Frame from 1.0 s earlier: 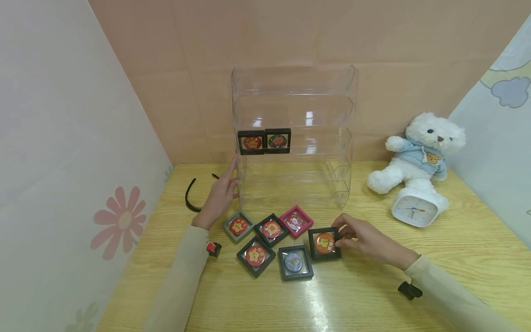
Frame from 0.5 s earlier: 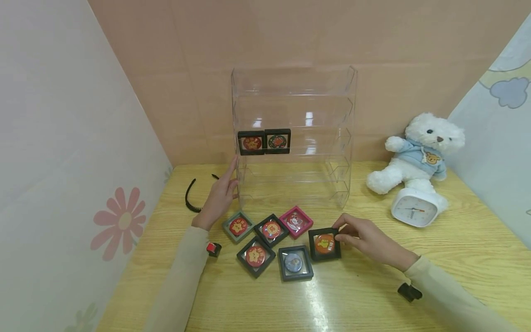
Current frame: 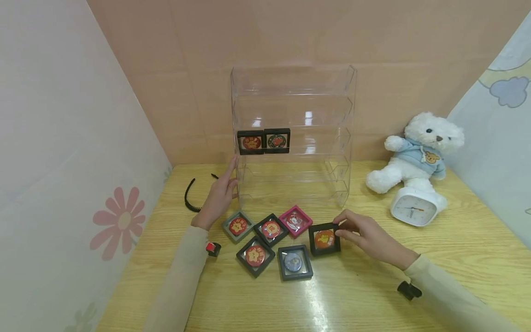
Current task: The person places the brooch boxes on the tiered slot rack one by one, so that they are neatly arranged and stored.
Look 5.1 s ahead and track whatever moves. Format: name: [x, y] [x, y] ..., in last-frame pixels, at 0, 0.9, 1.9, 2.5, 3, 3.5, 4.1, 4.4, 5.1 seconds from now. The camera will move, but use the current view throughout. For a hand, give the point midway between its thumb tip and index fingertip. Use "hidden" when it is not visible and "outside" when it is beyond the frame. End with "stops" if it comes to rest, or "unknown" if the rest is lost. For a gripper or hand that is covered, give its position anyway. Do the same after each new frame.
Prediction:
black box with orange brooch: [324, 239] [317, 204] [315, 172] [312, 155] [309, 145] [306, 137] [304, 134] [304, 136] [303, 140]
right hand: [340, 232] [337, 197] [335, 164] [333, 148] [329, 137] [326, 130] [322, 125] [322, 127] [320, 133]

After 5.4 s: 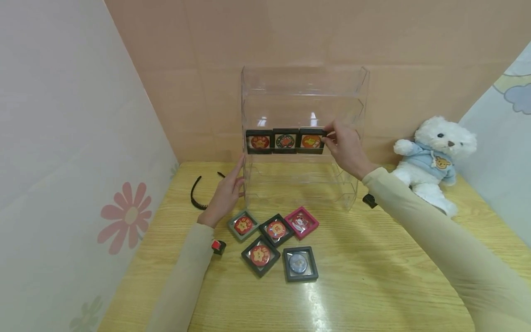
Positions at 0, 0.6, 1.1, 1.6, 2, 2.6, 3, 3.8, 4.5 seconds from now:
right hand: [329, 134] [335, 127] [342, 137] [339, 167] [338, 190] [338, 213] [335, 224] [332, 227] [320, 221]

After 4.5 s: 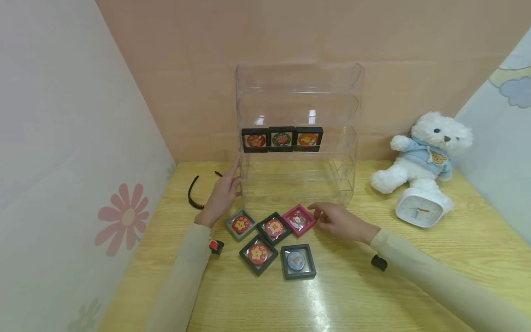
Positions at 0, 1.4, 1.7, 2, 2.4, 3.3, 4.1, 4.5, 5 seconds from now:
pink brooch box: [299, 220] [298, 222] [298, 222] [298, 223] [299, 224] [307, 226] [316, 217] [325, 201] [334, 169]
right hand: [318, 218] [311, 220] [310, 220] [311, 221] [312, 222] [318, 224] [329, 212] [340, 195] [351, 163]

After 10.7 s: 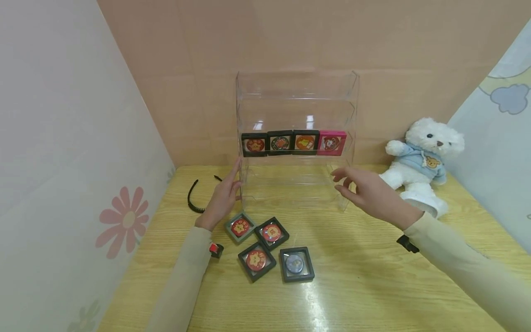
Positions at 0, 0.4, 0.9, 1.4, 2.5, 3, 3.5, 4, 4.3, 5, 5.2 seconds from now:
right hand: [340, 184] [338, 210] [336, 231] [332, 257] [313, 264] [311, 265] [314, 267] [316, 266] [316, 260] [317, 259] [317, 255]

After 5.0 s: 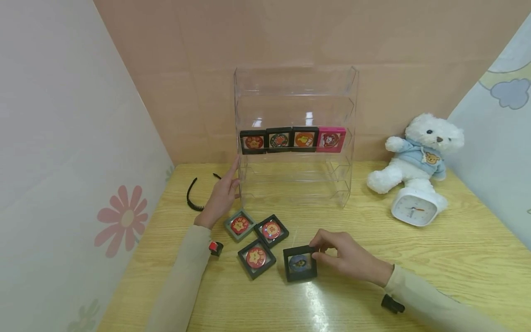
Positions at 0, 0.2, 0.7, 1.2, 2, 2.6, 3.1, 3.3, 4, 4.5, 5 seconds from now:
black box with blue brooch: [300, 264] [300, 260] [298, 243] [291, 220] [278, 187] [272, 167] [269, 162] [268, 162] [256, 167] stops
right hand: [317, 256] [317, 253] [316, 238] [310, 215] [296, 181] [289, 161] [285, 155] [283, 156] [269, 161] [267, 163] [273, 159]

